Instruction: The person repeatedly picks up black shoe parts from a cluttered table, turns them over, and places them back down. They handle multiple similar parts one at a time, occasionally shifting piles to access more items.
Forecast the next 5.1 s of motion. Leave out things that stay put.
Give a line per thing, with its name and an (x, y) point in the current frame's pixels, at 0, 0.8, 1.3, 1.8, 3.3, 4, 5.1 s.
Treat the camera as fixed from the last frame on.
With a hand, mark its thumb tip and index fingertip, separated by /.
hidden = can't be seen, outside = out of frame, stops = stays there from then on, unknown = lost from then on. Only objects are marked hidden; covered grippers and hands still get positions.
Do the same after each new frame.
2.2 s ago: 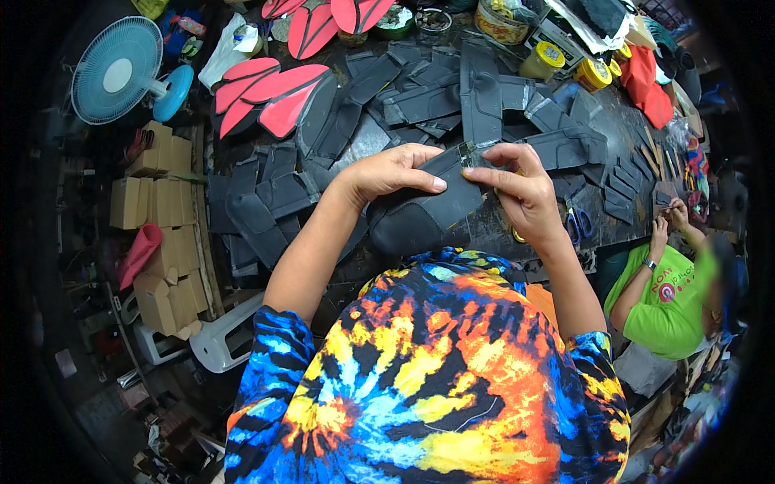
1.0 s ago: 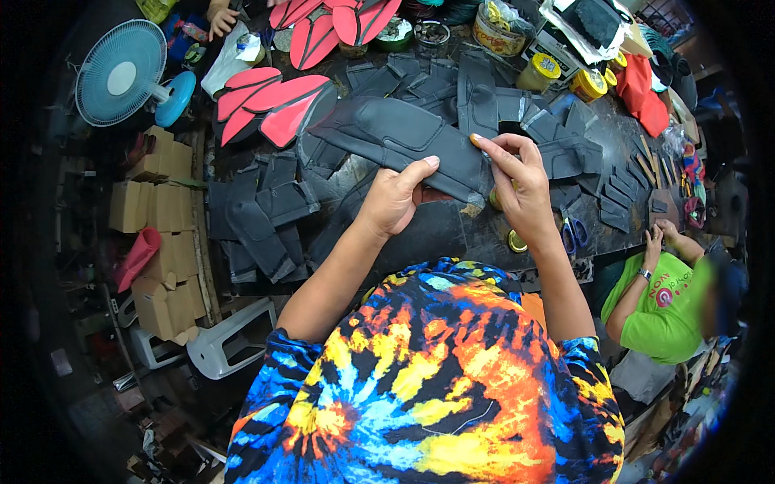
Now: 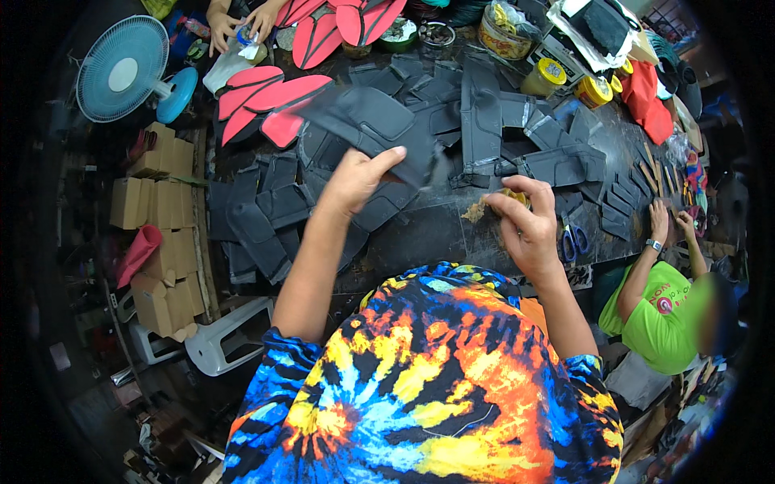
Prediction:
black shoe upper: (367, 126) (415, 127) stops
black shoe upper: (385, 203) (385, 203) (393, 193) (413, 216) (413, 172) (402, 135) (406, 133)
left hand: (401, 151)/(405, 141) (399, 174)/(387, 150) (393, 199)/(384, 179) (420, 201)/(425, 190) (432, 127)/(434, 112) (449, 160)/(459, 148) (435, 146)/(449, 141)
right hand: (505, 217)/(491, 198) (524, 217)/(527, 195) (502, 221)/(516, 200) (522, 227)/(530, 206) (488, 222)/(514, 147) (521, 162)/(510, 136) (501, 195)/(479, 175)

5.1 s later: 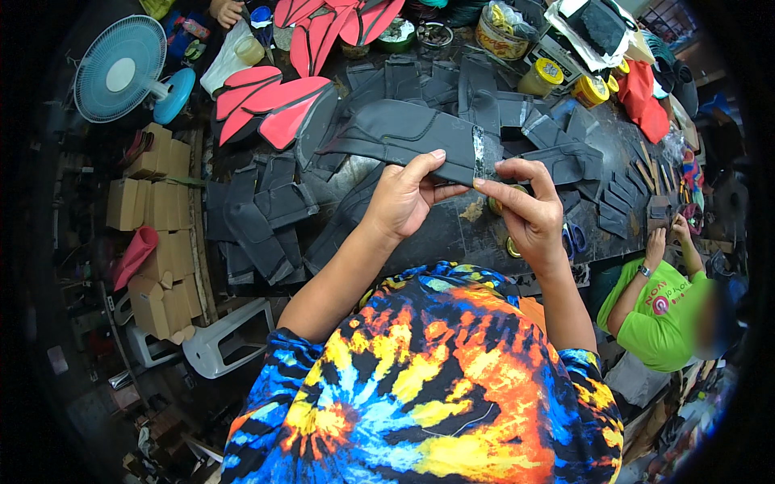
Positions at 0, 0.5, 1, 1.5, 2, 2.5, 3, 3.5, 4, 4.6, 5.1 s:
black shoe upper: (406, 137) (315, 81) (393, 91) (345, 146) stops
black shoe upper: (345, 218) (345, 218) (345, 218) (383, 195) (372, 219) (335, 246) (341, 299) (321, 350) (316, 350) (242, 333) (250, 280)
left hand: (435, 151)/(449, 145) (368, 140)/(361, 118) (375, 129)/(371, 103) (400, 193)/(392, 170) (394, 191)/(394, 180) (357, 213)/(371, 195) (363, 260)/(376, 231) (334, 318)/(342, 288) (316, 313)/(327, 290) (213, 301)/(222, 284) (337, 276)/(313, 251)
right hand: (502, 199)/(480, 181) (529, 187)/(517, 164) (520, 193)/(522, 164) (521, 210)/(529, 188) (503, 216)/(511, 196) (511, 215)/(516, 201) (378, 233)/(338, 223) (366, 286)/(335, 300) (359, 287)/(330, 300) (339, 315)/(276, 260) (352, 262)/(298, 197)

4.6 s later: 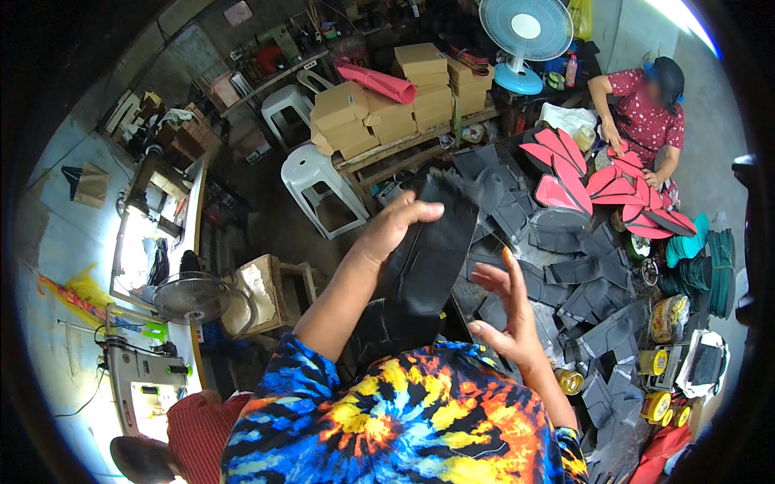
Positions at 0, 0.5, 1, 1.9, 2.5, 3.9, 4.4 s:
black shoe upper: (430, 252) (465, 237) (468, 225) (502, 234) (512, 237) (628, 306) (628, 306)
black shoe upper: hidden hidden hidden hidden hidden (491, 274) (527, 317)
left hand: (433, 210)/(446, 211) (493, 306)/(502, 278) (490, 253)/(502, 231) (514, 254)/(527, 251) (516, 256)/(527, 253) (490, 273)/(493, 264) (526, 308)/(529, 303)
right hand: (468, 322)/(495, 257) (507, 313)/(542, 251) (545, 296)/(546, 272) (542, 320)/(534, 295) (540, 327)/(537, 301) (552, 394)/(569, 390) (534, 386)/(555, 378)

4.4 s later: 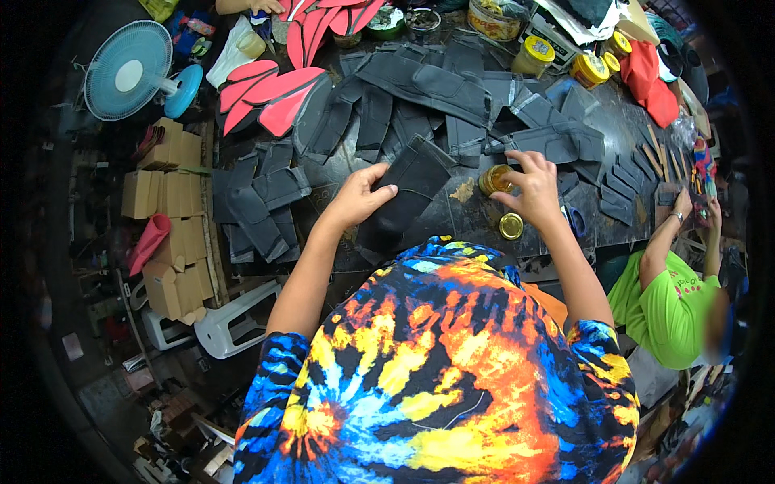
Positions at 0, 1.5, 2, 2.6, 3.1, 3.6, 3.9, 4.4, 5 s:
black shoe upper: (404, 194) (402, 198) (339, 102) (361, 110) (356, 111) (364, 117) (306, 102) (335, 74) (337, 134)
left hand: (399, 187)/(400, 180) (414, 177)/(435, 152) (272, 86)/(294, 62) (408, 127)/(423, 114) (405, 126)/(422, 113) (398, 123)/(413, 113) (355, 121)/(360, 116) (343, 121)/(332, 100) (344, 176)/(326, 159)
right hand: (501, 200)/(503, 174) (486, 197)/(462, 195) (446, 158)/(473, 82) (474, 127)/(454, 101) (470, 128)/(446, 102) (475, 172)/(446, 150) (499, 170)/(479, 150) (534, 224)/(532, 197) (503, 247)/(523, 207)

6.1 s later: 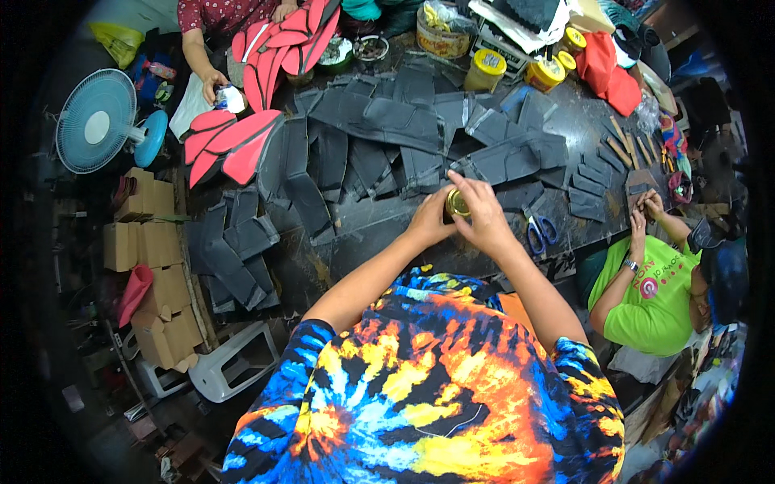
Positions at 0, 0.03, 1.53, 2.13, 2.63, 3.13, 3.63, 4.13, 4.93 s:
small glass glue jar: (455, 206) (455, 205) (458, 230) (447, 245) (442, 245) (426, 236) (364, 217) (364, 225) (453, 46)
gold jar lid: (460, 202) (460, 202) (467, 212) (445, 234) (443, 235) (419, 228) (370, 188) (376, 206) (472, 40)
left hand: (459, 222)/(457, 185) (461, 222)/(458, 185) (481, 245)/(470, 197) (481, 263)/(491, 212) (491, 260)/(482, 203) (467, 243)/(435, 192) (416, 229)/(395, 191) (398, 238)/(369, 209) (332, 251)/(300, 233)
right hand: (459, 215)/(453, 172) (459, 214)/(452, 172) (444, 206)/(414, 182) (484, 233)/(419, 158) (458, 219)/(416, 192) (420, 203)/(384, 178) (408, 195)/(383, 169) (394, 212)/(365, 199) (462, 53)/(461, 9)

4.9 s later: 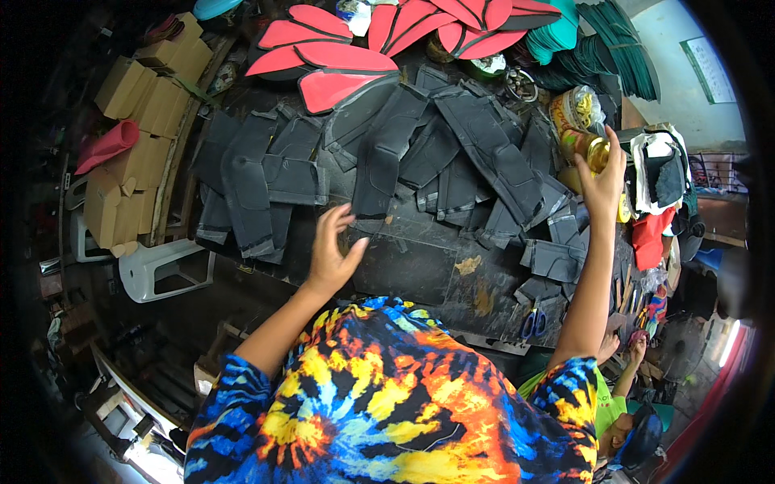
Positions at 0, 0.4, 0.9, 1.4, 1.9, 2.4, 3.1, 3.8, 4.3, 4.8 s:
gold jar lid: (598, 155) (603, 153) (607, 151) (602, 135) stops
left hand: (364, 241)/(346, 205) (331, 265)/(321, 237) (327, 277)/(320, 247) (334, 276)/(325, 244) (376, 240)/(368, 214) (431, 214)/(421, 187) (432, 210)/(421, 182) (427, 209)/(417, 180) (389, 219)/(384, 188) (367, 219)/(360, 190)
right hand: (581, 156)/(607, 125) (585, 158)/(597, 138) (601, 150)/(617, 131) (462, 272)/(461, 244) (533, 296)/(542, 281) (551, 261)/(564, 244) (552, 251)/(564, 233) (546, 258)/(556, 242) (530, 241)/(551, 218) (515, 299)/(536, 272)

